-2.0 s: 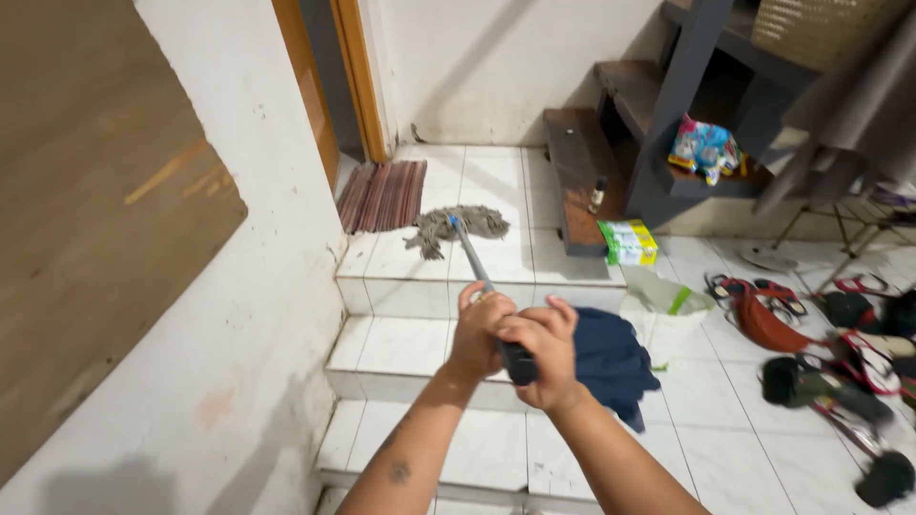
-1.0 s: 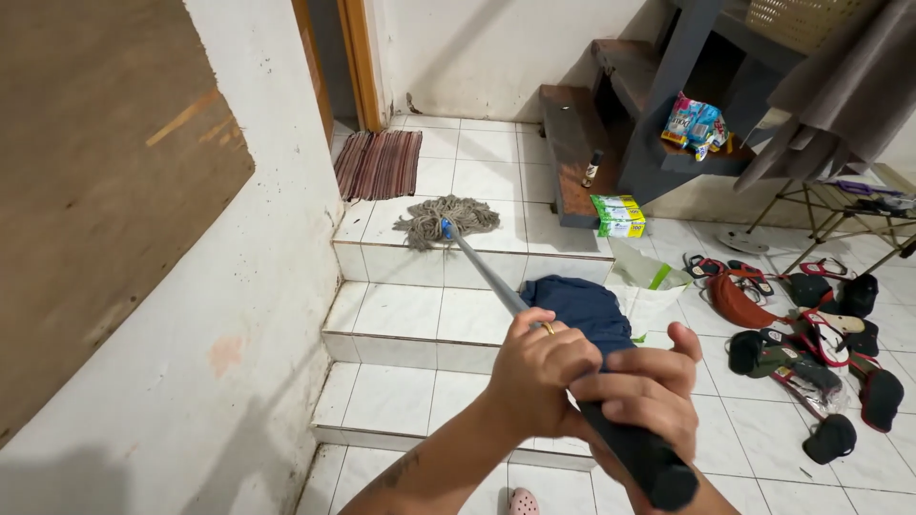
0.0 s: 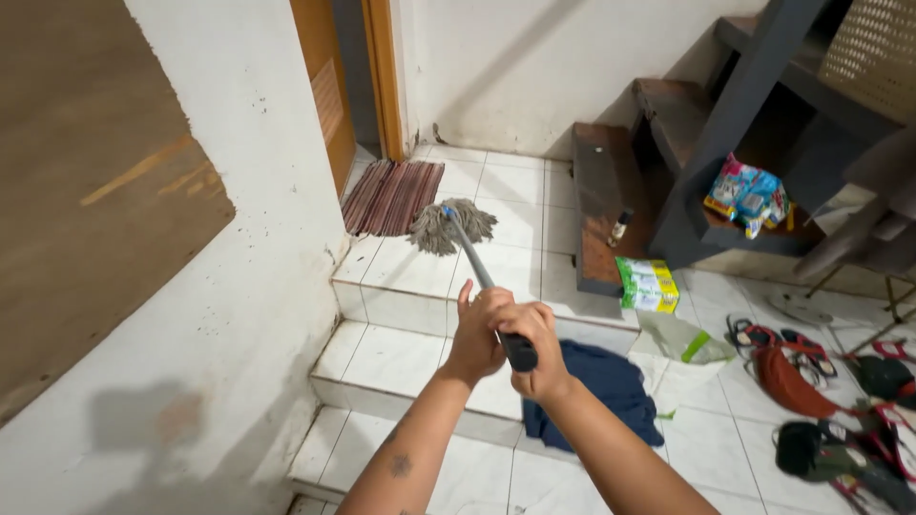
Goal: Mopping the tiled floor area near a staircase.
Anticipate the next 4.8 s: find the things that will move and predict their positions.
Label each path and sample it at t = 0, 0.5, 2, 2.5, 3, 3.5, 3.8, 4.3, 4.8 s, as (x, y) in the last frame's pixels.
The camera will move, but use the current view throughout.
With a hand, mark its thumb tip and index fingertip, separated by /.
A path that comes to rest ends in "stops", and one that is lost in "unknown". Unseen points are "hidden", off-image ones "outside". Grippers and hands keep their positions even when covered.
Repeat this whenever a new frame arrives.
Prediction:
gray string mop with long handle: (471, 253) (472, 209) (395, 133) (404, 119) (431, 133) (476, 165) (484, 172) (439, 162) (410, 141)
left hand: (521, 326)/(515, 308) (535, 281)/(524, 269) (420, 194)/(424, 171) (429, 166)/(445, 157) (465, 199)/(462, 178) (486, 227)/(476, 184) (507, 236)/(496, 201) (468, 228)/(471, 220) (430, 204)/(435, 197)
right hand: (513, 357)/(506, 329) (519, 292)/(517, 271) (384, 184)/(395, 173) (401, 158)/(412, 150) (424, 196)/(425, 175) (474, 220)/(471, 208) (485, 242)/(480, 227) (418, 232)/(427, 211) (389, 203)/(398, 191)

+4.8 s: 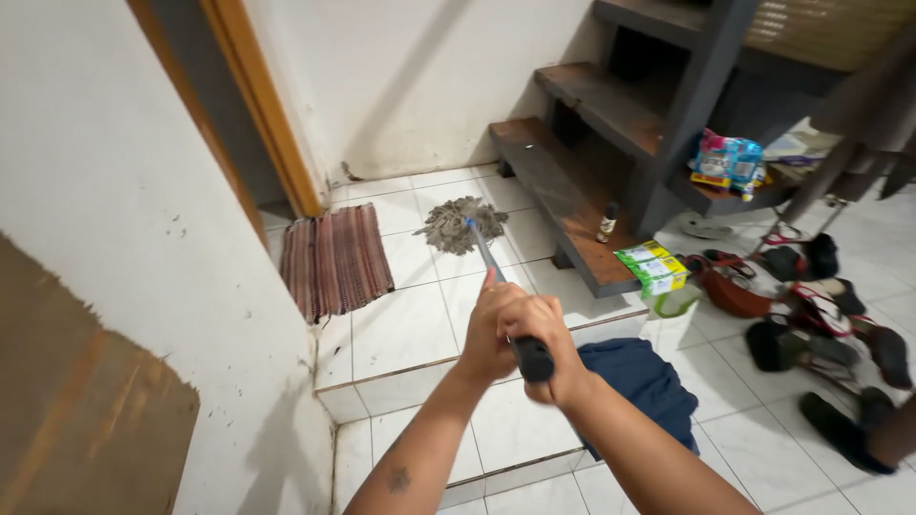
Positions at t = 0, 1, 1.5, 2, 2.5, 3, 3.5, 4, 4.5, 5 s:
gray string mop with long handle: (484, 252) (481, 240) (570, 271) (615, 217) (626, 235) (658, 277) (726, 430) outside outside outside
left hand: (538, 326)/(533, 312) (526, 307)/(519, 296) (596, 338)/(587, 337) (637, 286)/(623, 263) (667, 307)/(660, 296) (715, 367)/(700, 342) outside outside outside outside
right hand: (517, 362)/(509, 333) (499, 348)/(495, 317) (607, 426)/(573, 392) (644, 306)/(624, 275) (677, 339)/(663, 315) (711, 393)/(723, 375) outside outside outside unknown

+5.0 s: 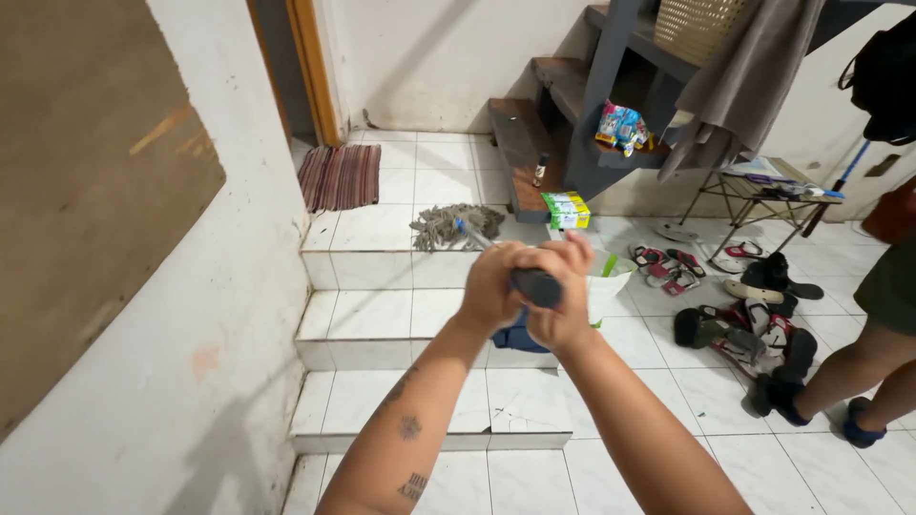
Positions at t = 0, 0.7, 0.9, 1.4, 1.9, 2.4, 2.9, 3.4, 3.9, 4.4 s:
gray string mop with long handle: (475, 237) (479, 240) (484, 221) (437, 135) (416, 84) (435, 80) (457, 96) (470, 102) (455, 79) (411, 91)
left hand: (532, 293)/(532, 259) (523, 300)/(509, 270) (538, 285)/(528, 249) (462, 181)/(461, 168) (443, 134)/(452, 132) (445, 119)/(447, 116) (467, 144)/(466, 137) (482, 146)/(480, 141) (474, 128)/(474, 121) (434, 149)/(433, 139)
right hand: (529, 295)/(527, 260) (505, 304)/(499, 272) (528, 286)/(522, 253) (451, 184)/(452, 169) (420, 123)/(428, 113) (427, 116)/(426, 101) (452, 149)/(449, 133) (464, 160)/(462, 146) (454, 128)/(459, 118) (396, 135)/(403, 127)

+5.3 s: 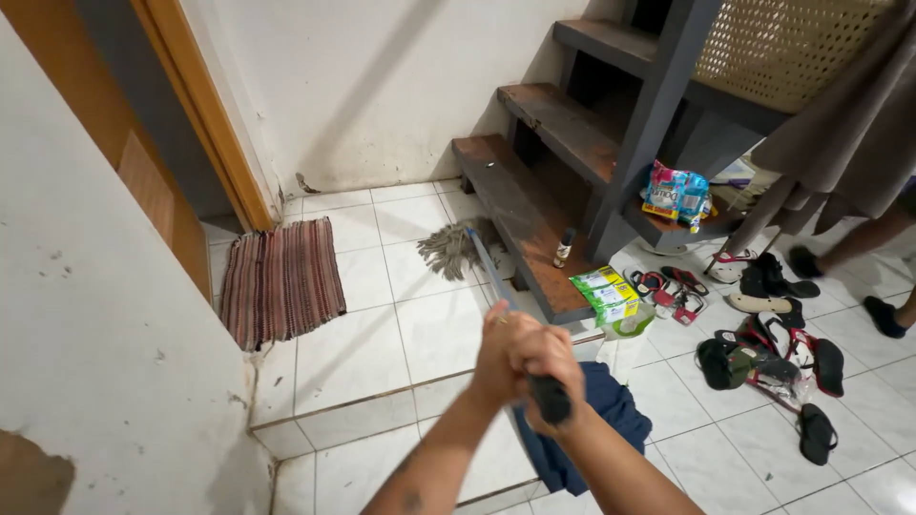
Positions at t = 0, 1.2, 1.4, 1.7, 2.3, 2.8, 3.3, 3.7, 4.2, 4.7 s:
gray string mop with long handle: (490, 269) (637, 282) (596, 266) (635, 282) (550, 272) (492, 260) (461, 261) (447, 254) (483, 260) (558, 284)
left hand: (548, 361)/(542, 347) (707, 369)/(684, 333) (631, 336)/(622, 317) (701, 373)/(679, 343) (583, 340)/(579, 323) (530, 330)/(523, 305) (514, 322)/(509, 280) (485, 296)/(488, 261) (511, 320)/(506, 293) (616, 358)/(601, 335)
right hand: (522, 384)/(536, 371) (744, 404)/(735, 364) (652, 366)/(638, 339) (753, 424)/(741, 378) (603, 378)/(600, 350) (525, 343)/(525, 321) (508, 344)/(500, 291) (469, 308)/(476, 266) (508, 337)/(504, 307) (625, 402)/(622, 365)

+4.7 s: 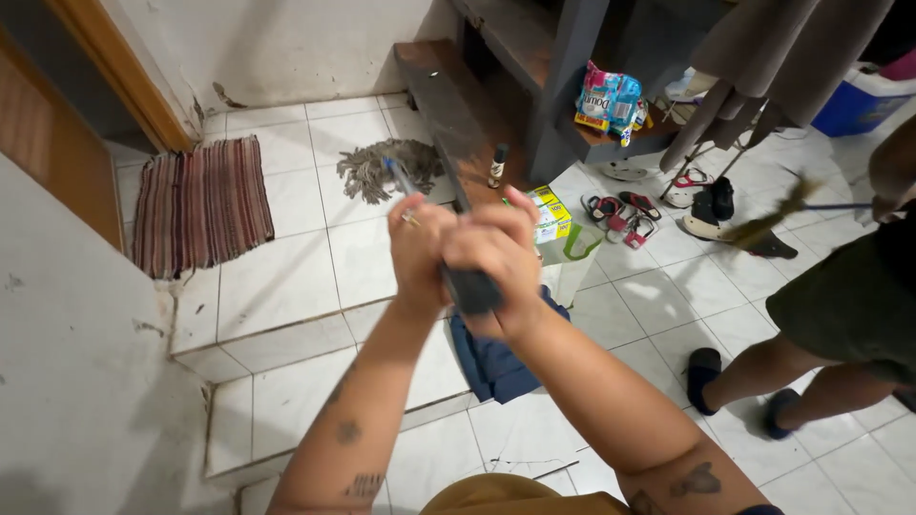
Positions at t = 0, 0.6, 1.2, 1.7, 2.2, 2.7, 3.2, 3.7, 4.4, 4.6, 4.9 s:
gray string mop with long handle: (404, 182) (492, 224) (478, 225) (415, 211) (339, 186) (321, 192) (352, 202) (445, 216) (498, 212) (466, 196) (436, 197)
left hand: (469, 260)/(465, 240) (561, 306)/(551, 284) (566, 322)/(553, 289) (485, 304)/(481, 281) (379, 278)/(384, 256) (365, 284)/(368, 257) (405, 289)/(402, 275) (523, 305)/(517, 279) (561, 289)/(542, 254) (500, 271)/(495, 236) (532, 299)/(510, 252)
right hand: (455, 297)/(456, 262) (601, 378)/(577, 335) (555, 350)/(570, 324) (470, 341)/(480, 322) (373, 311)/(363, 281) (355, 309)/(345, 280) (383, 321)/(374, 298) (525, 349)/(528, 313) (566, 321)/(560, 273) (503, 285)/(502, 257) (526, 321)/(532, 280)

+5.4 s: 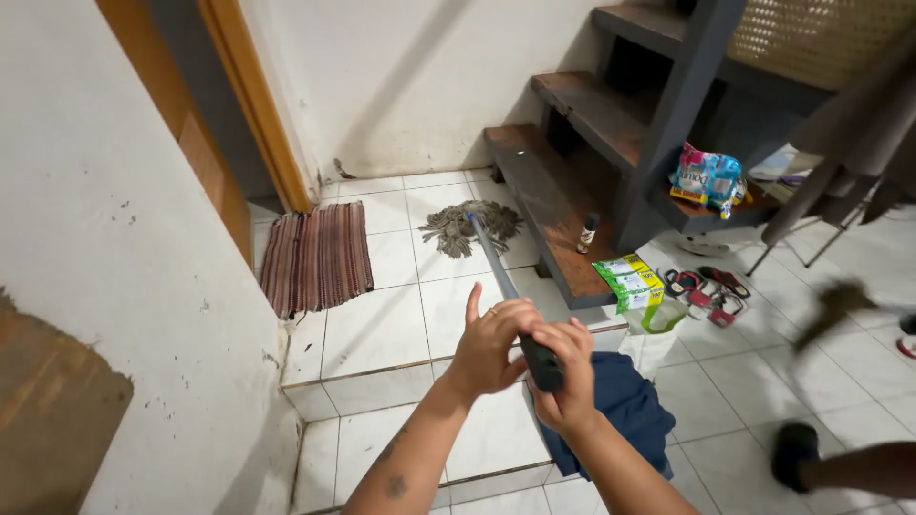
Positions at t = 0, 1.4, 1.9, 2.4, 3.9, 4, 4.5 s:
gray string mop with long handle: (494, 262) (560, 266) (598, 262) (535, 242) (494, 249) (505, 245) (556, 243)
left hand: (546, 355)/(538, 326) (610, 341)/(603, 313) (646, 324)/(632, 297) (564, 295)/(558, 281) (552, 323)/(546, 305) (555, 312)/(548, 296) (598, 304)/(594, 294)
right hand: (532, 371)/(540, 341) (619, 363)/(625, 335) (671, 347)/(684, 315) (572, 318)/(572, 293) (556, 339)/(551, 315) (559, 331)/(555, 308) (603, 334)/(607, 305)

